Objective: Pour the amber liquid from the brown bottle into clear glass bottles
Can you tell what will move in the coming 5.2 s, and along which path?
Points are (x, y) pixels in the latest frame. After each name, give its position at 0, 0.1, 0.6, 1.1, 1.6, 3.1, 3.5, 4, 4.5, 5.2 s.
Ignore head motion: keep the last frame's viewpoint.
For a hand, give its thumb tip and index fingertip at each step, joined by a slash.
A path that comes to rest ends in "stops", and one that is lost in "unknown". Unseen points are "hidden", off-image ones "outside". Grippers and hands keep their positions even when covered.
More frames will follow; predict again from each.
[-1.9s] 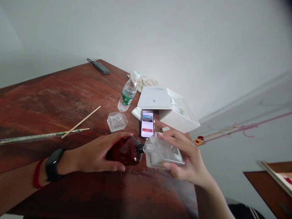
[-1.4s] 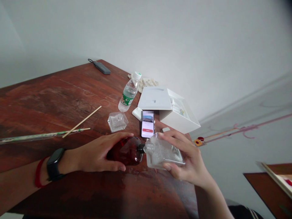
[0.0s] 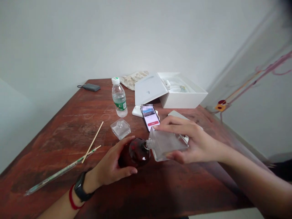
clear square glass bottle: (167, 144) (172, 144) (177, 142) stops

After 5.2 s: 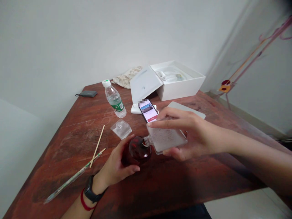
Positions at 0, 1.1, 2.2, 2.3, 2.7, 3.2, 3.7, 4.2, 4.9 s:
brown bottle with white label: (137, 151) (133, 149) (116, 141) (115, 141) (115, 141) (114, 142) stops
clear square glass bottle: (166, 136) (156, 137) (143, 150) (143, 150) stops
left hand: (139, 169)/(134, 135) (137, 167)/(131, 135) (120, 153)/(113, 126) (120, 152)/(112, 126) (119, 152)/(113, 125) stops
right hand: (163, 149)/(147, 130) (166, 146)/(151, 123) (154, 166)/(150, 140) (154, 165)/(150, 139) (158, 165)/(147, 136) (152, 117)/(149, 112) (150, 116)/(149, 112) (155, 123)/(151, 118) (154, 111)/(151, 111)

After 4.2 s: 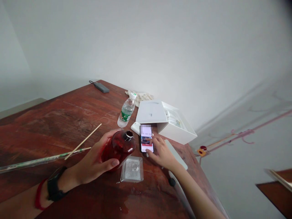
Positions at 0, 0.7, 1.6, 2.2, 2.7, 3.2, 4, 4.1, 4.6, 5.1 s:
brown bottle with white label: (120, 148) (119, 149) (117, 149) (119, 151) (118, 153) (120, 155) (116, 149) (115, 147) (111, 142) (107, 137)
left hand: (120, 160)/(123, 132) (120, 160)/(123, 132) (118, 157)/(120, 130) (119, 162)/(121, 133) (119, 165)/(122, 133) (119, 169)/(123, 135) (116, 161)/(118, 130) (115, 159)/(117, 129) (105, 144)/(113, 129) unknown
right hand: (147, 149)/(146, 143) (151, 138)/(148, 137) (166, 169)/(163, 169) (163, 176)/(156, 185) (155, 173)/(154, 190) (160, 179)/(149, 191) (146, 166)/(144, 162) (145, 161)/(144, 157) (135, 182)/(138, 148) (129, 185)/(134, 150)

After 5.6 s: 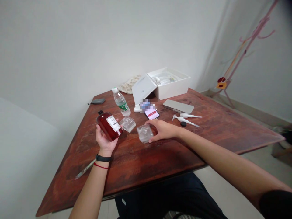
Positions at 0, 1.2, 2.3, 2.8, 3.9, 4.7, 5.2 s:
left hand: (97, 124)/(111, 118) (94, 124)/(112, 116) (98, 123)/(116, 118) stops
right hand: (149, 144)/(144, 126) (149, 143)/(144, 128) (149, 144)/(144, 127) (150, 144)/(144, 127) (149, 143)/(144, 127) (147, 138)/(145, 121) (147, 140)/(144, 122)

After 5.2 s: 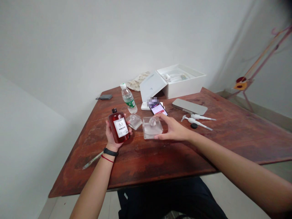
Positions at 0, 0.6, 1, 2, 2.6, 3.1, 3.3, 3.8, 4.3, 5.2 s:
clear square glass bottle: (152, 127) (152, 129) (152, 130) (152, 123) (153, 122) (153, 122) (153, 122) (153, 122) (154, 121) (155, 118)
right hand: (154, 138)/(152, 121) (153, 141)/(150, 122) (153, 141)/(150, 123) (152, 134)/(152, 117) (153, 132)/(153, 114) (152, 133)/(153, 114) (152, 133)/(152, 114) (152, 132)/(152, 113) (153, 131)/(153, 112) (154, 128)/(156, 109)

